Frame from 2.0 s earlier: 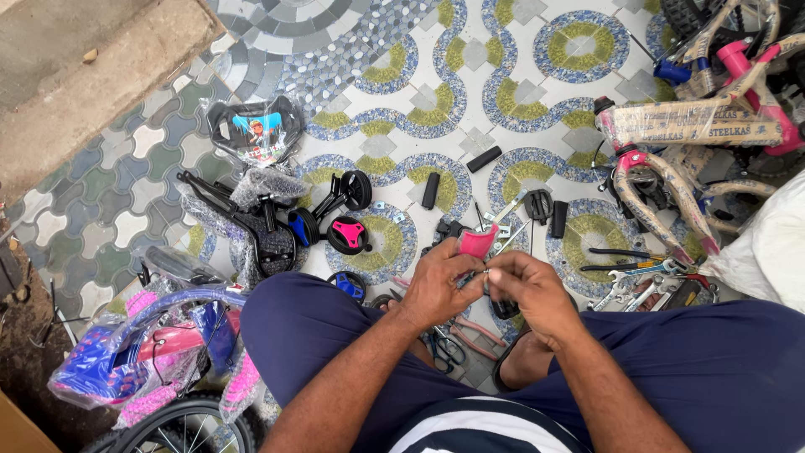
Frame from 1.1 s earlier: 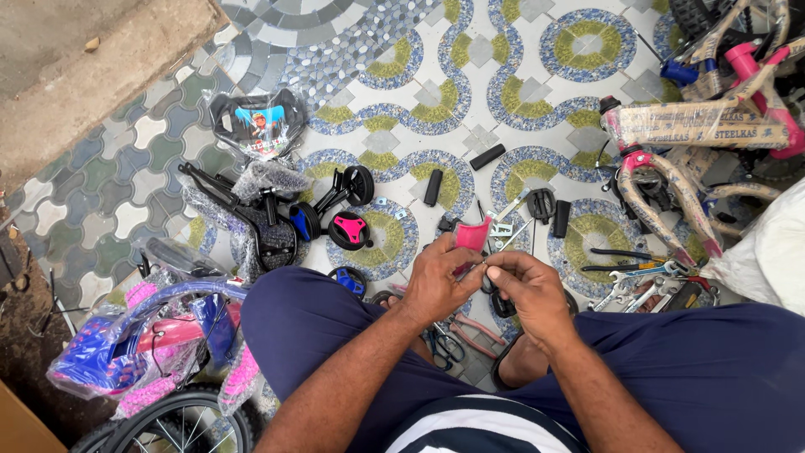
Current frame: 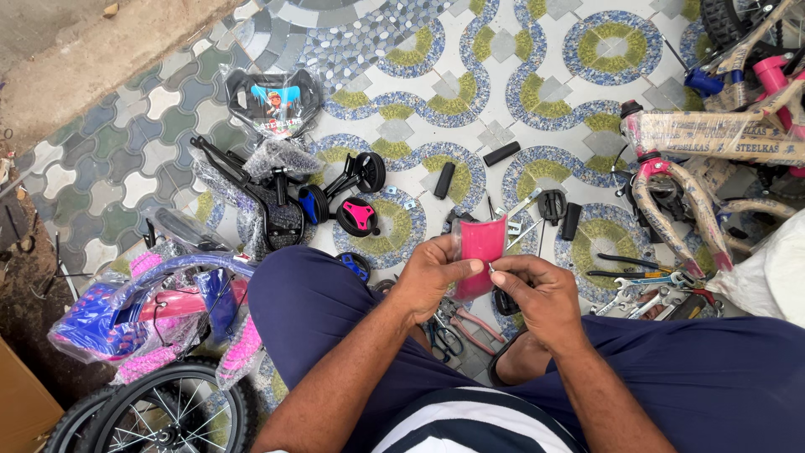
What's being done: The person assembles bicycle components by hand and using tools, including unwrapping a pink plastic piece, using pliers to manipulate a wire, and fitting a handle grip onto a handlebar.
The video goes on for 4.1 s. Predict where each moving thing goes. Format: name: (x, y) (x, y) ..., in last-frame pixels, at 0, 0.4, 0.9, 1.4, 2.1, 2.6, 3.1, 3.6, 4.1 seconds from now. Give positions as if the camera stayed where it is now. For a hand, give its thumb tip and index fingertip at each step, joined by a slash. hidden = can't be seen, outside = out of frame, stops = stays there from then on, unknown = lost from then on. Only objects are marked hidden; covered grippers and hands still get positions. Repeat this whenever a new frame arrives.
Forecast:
pink plastic mudguard: (478, 255) (484, 251) (486, 254) (483, 264) (478, 265) (433, 259) (455, 287) (463, 278) (472, 267)
black wire mudguard stay: (540, 242) (540, 242) (540, 242) (540, 242) (540, 242) (540, 242) (514, 257) (489, 242) hidden
small metal screw: (491, 267) (489, 268) (488, 273) (485, 278) (480, 283) hidden hidden hidden hidden
left hand: (479, 266)/(485, 247) (480, 265)/(491, 253) (483, 278)/(493, 260) (481, 278)/(493, 260) (488, 296)/(492, 270) (446, 282)/(446, 265) (458, 310)/(451, 294) unknown
right hand: (496, 278)/(495, 268) (493, 279)/(493, 270) (493, 280)/(496, 270) (492, 286)/(491, 275) (486, 284)/(501, 266) (505, 281)/(510, 278) (523, 274)/(538, 271) (492, 236)/(496, 228) (490, 226)/(481, 227)

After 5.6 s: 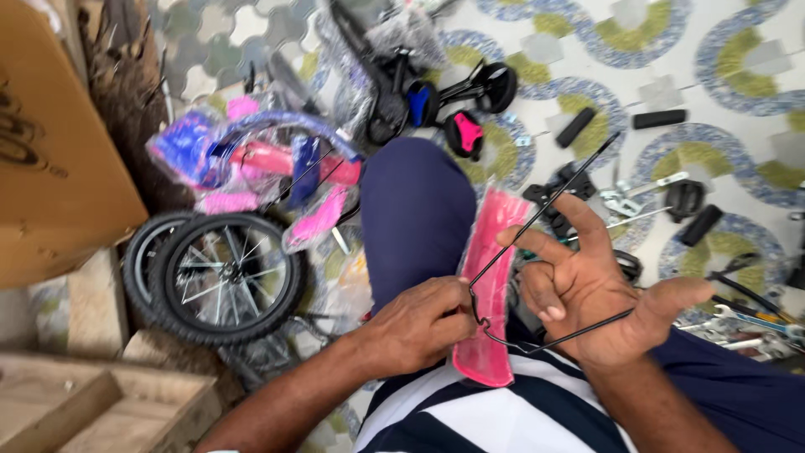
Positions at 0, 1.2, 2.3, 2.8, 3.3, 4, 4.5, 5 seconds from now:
black wire mudguard stay: hidden (509, 310) (504, 322) (513, 322) (522, 311) (567, 334) (590, 337) (616, 347)
small metal screw: (484, 323) (464, 335) hidden hidden hidden hidden hidden hidden
left hand: (460, 340)/(466, 333) (452, 343)/(446, 329) (461, 347)/(451, 336) (464, 352)/(449, 340) (461, 347)/(454, 338) (455, 348)/(451, 337) (450, 347)/(450, 336) (443, 342)/(443, 333)
right hand: (730, 287)/(561, 199) (588, 349)/(511, 246) (478, 336)/(471, 322) (477, 350)/(476, 344) (476, 349)/(479, 340) (470, 352)/(476, 342) stops

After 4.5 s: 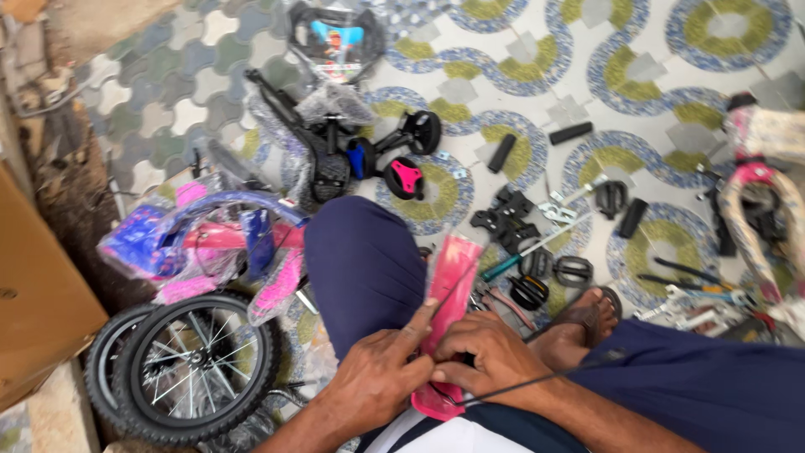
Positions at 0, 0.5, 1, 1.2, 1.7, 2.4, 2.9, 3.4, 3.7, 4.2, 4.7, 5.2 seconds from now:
pink plastic mudguard: (445, 315) (449, 316) (449, 318) (449, 320) (452, 321) (453, 320) (453, 322) (455, 321) (454, 321) (479, 336) (500, 296) (486, 147)
black wire mudguard stay: (460, 365) (457, 366) (458, 369) (459, 367) (466, 372) (468, 370) (468, 371) (470, 371) (469, 362) (495, 352) (509, 291) (520, 93)
small metal screw: hidden hidden hidden hidden hidden hidden hidden hidden (441, 368) (465, 375) (479, 259) (490, 163)
left hand: (420, 377)/(417, 367) (414, 374)/(412, 365) (413, 383)/(413, 369) (422, 381)/(417, 370) (428, 381)/(419, 373) (426, 381)/(416, 375) (426, 381)/(417, 374) (428, 383)/(418, 374) (421, 375)/(426, 361) (457, 374)/(454, 355) (488, 339)/(495, 317) (505, 172)/(502, 136)
right hand: (437, 377)/(446, 363) (434, 381)/(444, 369) (441, 381)/(444, 365) (442, 382)/(446, 365) (447, 378)/(452, 369) (445, 384)/(455, 373) (446, 385)/(454, 374) (447, 381)/(454, 372) (495, 413)/(470, 290) (534, 338)/(483, 248) (567, 232)/(501, 173) (483, 247)/(489, 232)

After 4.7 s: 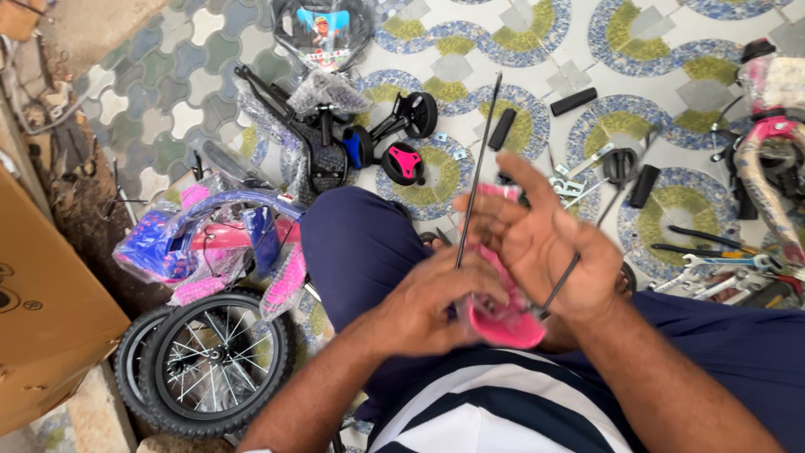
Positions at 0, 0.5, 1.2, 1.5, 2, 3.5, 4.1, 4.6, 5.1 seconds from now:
pink plastic mudguard: (501, 283) (482, 126) (459, 120) (456, 123) (445, 133) (445, 157) (447, 160) stops
black wire mudguard stay: (509, 277) (515, 65) (448, 73) (441, 78) (430, 85) (432, 104) (432, 103) (435, 103) (438, 96)
long green-handled screwdriver: (579, 198) (579, 198) (542, 223) (579, 249) (534, 253) (554, 272) (554, 272) (555, 284) (556, 273)
small metal screw: (480, 244) (488, 142) (490, 132) (491, 128) (470, 143) (464, 173) stops
left hand: (492, 326)/(497, 304) (504, 151)/(498, 112) (487, 126)/(465, 115) (481, 132)/(460, 121) (476, 143)/(454, 131) (465, 171)/(449, 157) stops
right hand: (567, 213)/(495, 154) (492, 227)/(497, 212) (563, 280)/(573, 277) (626, 320)/(647, 294) (617, 332)/(619, 320) (616, 351)/(627, 320) (627, 349)/(646, 326) (608, 364)/(628, 332) (623, 361)/(642, 338)

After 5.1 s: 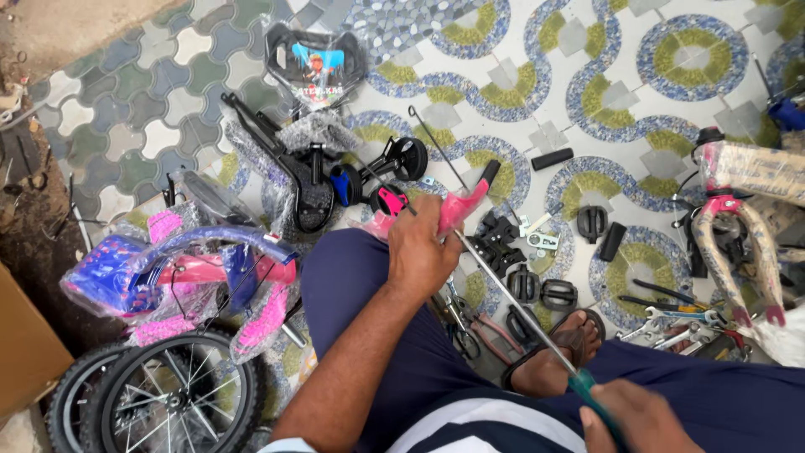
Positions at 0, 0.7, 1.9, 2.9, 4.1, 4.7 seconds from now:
pink plastic mudguard: (440, 214) (441, 210) (442, 197) (451, 252) (426, 238) (419, 257)
black wire mudguard stay: (430, 157) (429, 153) (435, 153) (488, 260) (451, 222) (443, 262)
long green-handled screwdriver: (535, 327) (539, 329) (557, 314) (492, 243) stops
pink-handled pliers: (488, 335) (488, 335) (488, 335) (488, 335) hidden (518, 347)
small metal screw: (455, 230) (456, 225) hidden (425, 240) hidden (374, 246)
left hand: (454, 230)/(443, 215) (449, 231)/(444, 211) (459, 222)/(441, 200) (445, 273)/(453, 205) (387, 237)/(394, 191) (404, 284)/(393, 228)
right hand: (589, 411)/(605, 387) (584, 412)/(602, 386) (604, 386)/(609, 351) (489, 306)/(492, 242) (456, 339)/(459, 343) (513, 349)/(518, 338)

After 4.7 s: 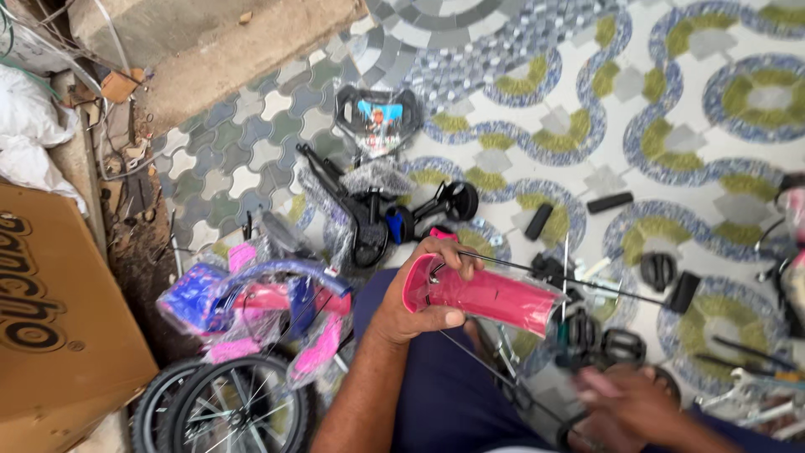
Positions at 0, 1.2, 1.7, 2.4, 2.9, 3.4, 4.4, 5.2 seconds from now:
pink plastic mudguard: (478, 294) (460, 339) (458, 344) (473, 342) (476, 348) (495, 351) stops
black wire mudguard stay: (503, 302) (482, 347) (485, 352) (489, 360) (502, 365) (516, 376) stops
pink-handled pliers: (591, 396) (490, 348) (506, 353) (511, 392) (507, 373) (526, 400) (525, 398) (526, 404)
small metal screw: (434, 279) (417, 337) hidden hidden (437, 348) (455, 359) (457, 356) hidden
left hand: (461, 321)/(454, 263) (451, 373)/(432, 321) (454, 378)/(444, 319) (466, 384)/(455, 332) (469, 393)/(458, 336) (485, 399)/(474, 345) (487, 404)/(474, 346) (482, 399)/(473, 342)
right hand: (584, 399)/(591, 387) (549, 379)/(524, 335) (566, 398)/(532, 341) (583, 441)/(548, 417) (553, 411)/(566, 335) (609, 444)/(601, 413) (587, 450)/(586, 374) outside/(593, 432)

